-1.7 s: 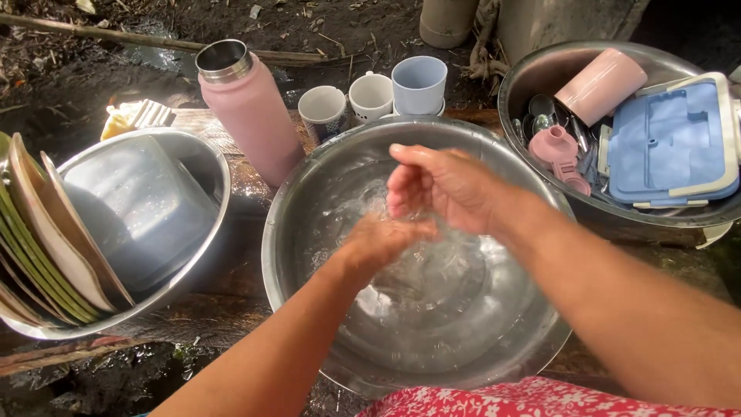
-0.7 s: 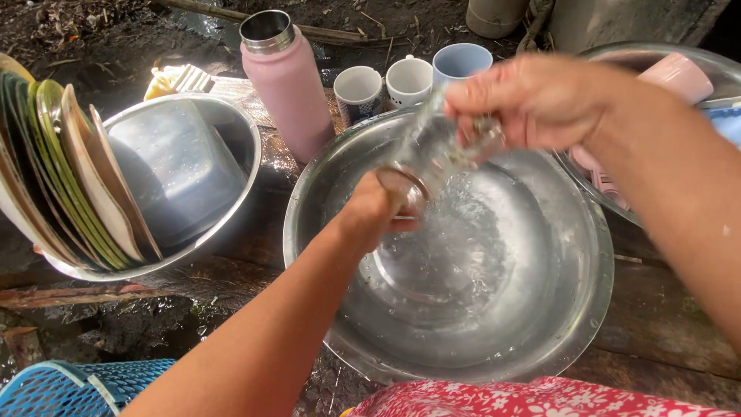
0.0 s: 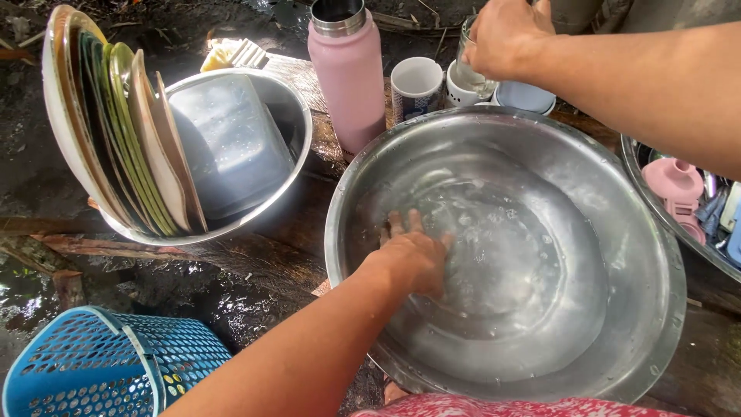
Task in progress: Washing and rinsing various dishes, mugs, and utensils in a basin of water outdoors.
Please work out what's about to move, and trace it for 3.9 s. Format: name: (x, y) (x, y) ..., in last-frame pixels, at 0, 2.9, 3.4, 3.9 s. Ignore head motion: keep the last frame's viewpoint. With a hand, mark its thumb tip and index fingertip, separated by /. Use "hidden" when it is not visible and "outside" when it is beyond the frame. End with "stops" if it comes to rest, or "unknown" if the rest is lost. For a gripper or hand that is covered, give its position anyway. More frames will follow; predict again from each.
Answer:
clear glass mug: (475, 58) (461, 84) stops
left hand: (437, 305)/(447, 234) (434, 280)/(435, 258) (442, 281)/(438, 258) (441, 277)/(435, 248)

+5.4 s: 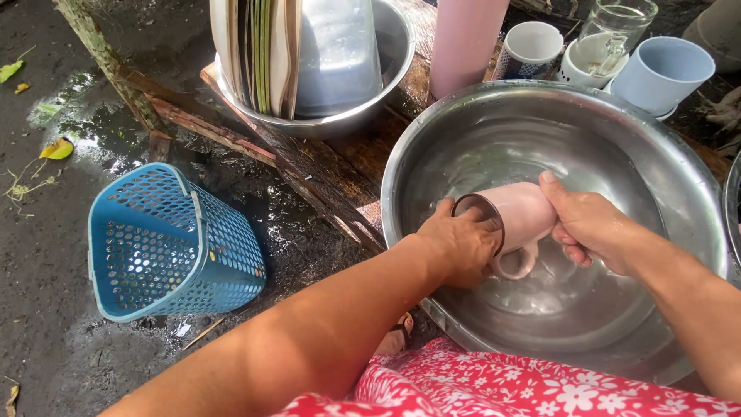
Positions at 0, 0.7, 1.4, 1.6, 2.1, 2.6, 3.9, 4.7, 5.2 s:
pink ceramic mug: (509, 220) (520, 211) (511, 221) (515, 201) (522, 220) (506, 246) (555, 193) (588, 150) (701, 191)
left hand: (484, 274)/(494, 242) (537, 240)/(510, 231) (518, 165)/(525, 179) (507, 131)/(540, 164) (550, 159)/(563, 202) (532, 244)/(489, 206) (566, 145)/(597, 204) (537, 161)/(544, 200) (496, 222)/(503, 196)
right hand: (545, 176)/(563, 229) (627, 126)/(607, 129) (603, 196)/(580, 199) (616, 132)/(590, 140) (560, 153)/(531, 170) (562, 166)/(519, 196) (603, 133)/(552, 156) (667, 156)/(584, 140) outside/(716, 159)

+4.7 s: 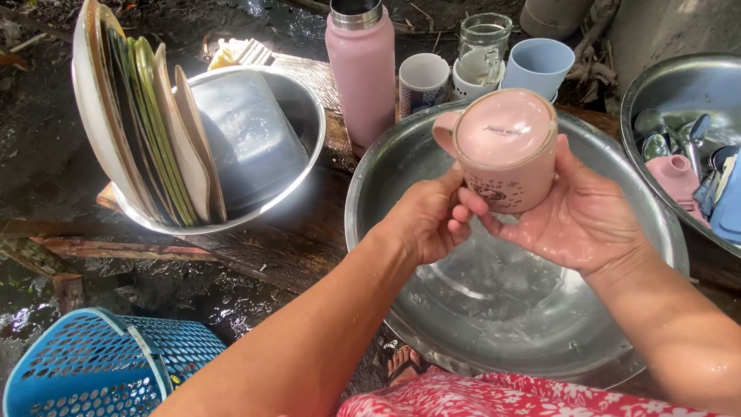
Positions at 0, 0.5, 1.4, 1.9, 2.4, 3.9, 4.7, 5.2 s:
pink ceramic mug: (505, 151) (599, 148) (562, 96) stops
pink bottle lid with loop: (675, 180) (675, 180) (675, 180) (675, 180) (695, 95) (470, 204) (479, 150) (482, 186)
left hand: (462, 161)/(481, 192) (448, 223)/(444, 196) (433, 257)/(428, 227) (449, 253)/(422, 227) (440, 256)/(420, 220) (441, 178)/(425, 193) (492, 124)/(476, 132) (470, 140)/(497, 173)
right hand: (564, 136)/(495, 137) (613, 99)/(592, 116) (543, 109)/(553, 102) (635, 171)/(659, 151) (631, 166)/(645, 125) (499, 178)/(465, 204) (491, 152)/(479, 165) (488, 173)/(481, 161)

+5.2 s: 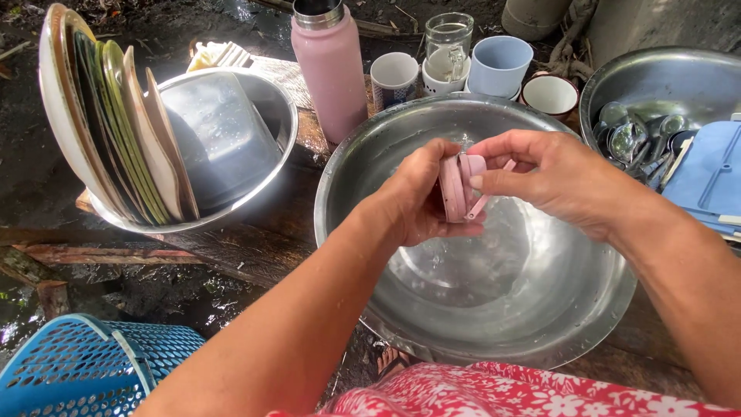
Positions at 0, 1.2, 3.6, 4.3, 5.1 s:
pink bottle lid with loop: (463, 188) (468, 184) (550, 86) stops
blue lunch box lid: (709, 176) (709, 176) hidden (457, 202) (468, 159)
left hand: (456, 141)/(484, 173) (463, 142)/(473, 167) (438, 170)/(435, 179) (429, 199)/(409, 201) (480, 112)/(458, 110)
right hand: (473, 174)/(467, 162) (478, 140)/(474, 179) unknown

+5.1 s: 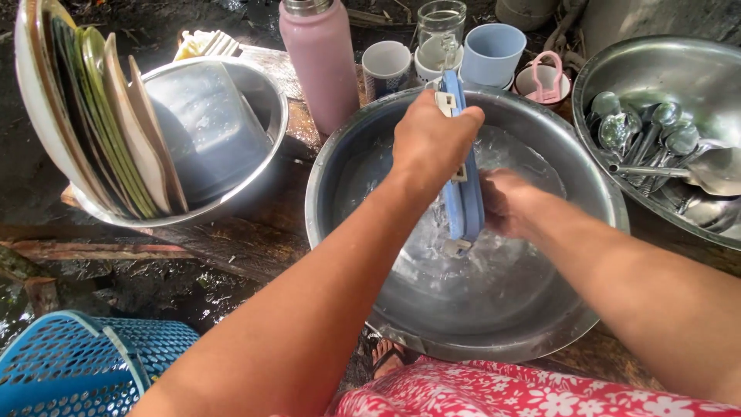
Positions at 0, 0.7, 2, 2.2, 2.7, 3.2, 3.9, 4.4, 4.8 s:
blue lunch box lid: (460, 162) (416, 186) (445, 202) (444, 210) (454, 231) (457, 225) (431, 132) (323, 103) (254, 71)
left hand: (474, 113)/(453, 110) (448, 219)/(453, 184) (432, 201)/(427, 169) (435, 206)/(434, 172) (438, 212)/(415, 199) (438, 208)/(415, 223) (491, 119)/(446, 99) (296, 147)/(311, 131) (246, 174)/(245, 149)
right hand: (457, 182)/(450, 183) (464, 188)/(480, 187) (444, 168)/(475, 149) (447, 165)/(480, 154) (444, 189)/(480, 166) (453, 200)/(475, 167) (502, 56)/(424, 117) (336, 85)/(334, 74) (233, 43)/(258, 38)

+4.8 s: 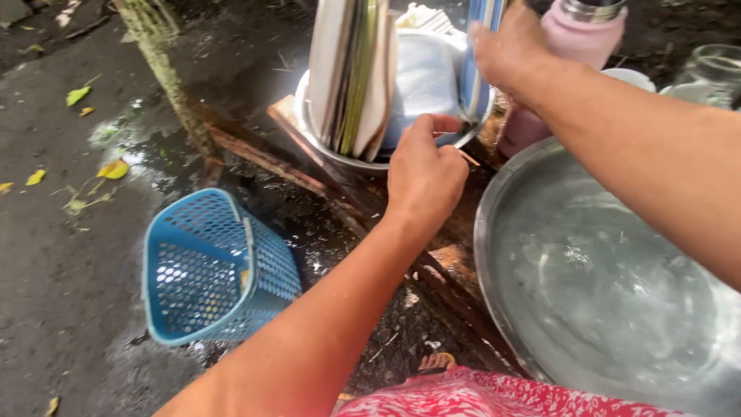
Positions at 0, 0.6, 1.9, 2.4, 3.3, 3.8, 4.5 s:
blue lunch box lid: (480, 58) (493, 42) stops
bunch of metal spoons and ladle: hidden hidden outside outside outside (690, 281) (687, 263)
left hand: (440, 149)/(447, 125) (515, 170)/(527, 148) (669, 271)/(669, 255) (663, 271)/(658, 256) (606, 267)/(610, 259) (555, 190)/(554, 220) (588, 264)/(571, 205)
right hand: (474, 26)/(495, 29) (544, 133)/(545, 116) outside outside outside (639, 319)/(654, 224) outside

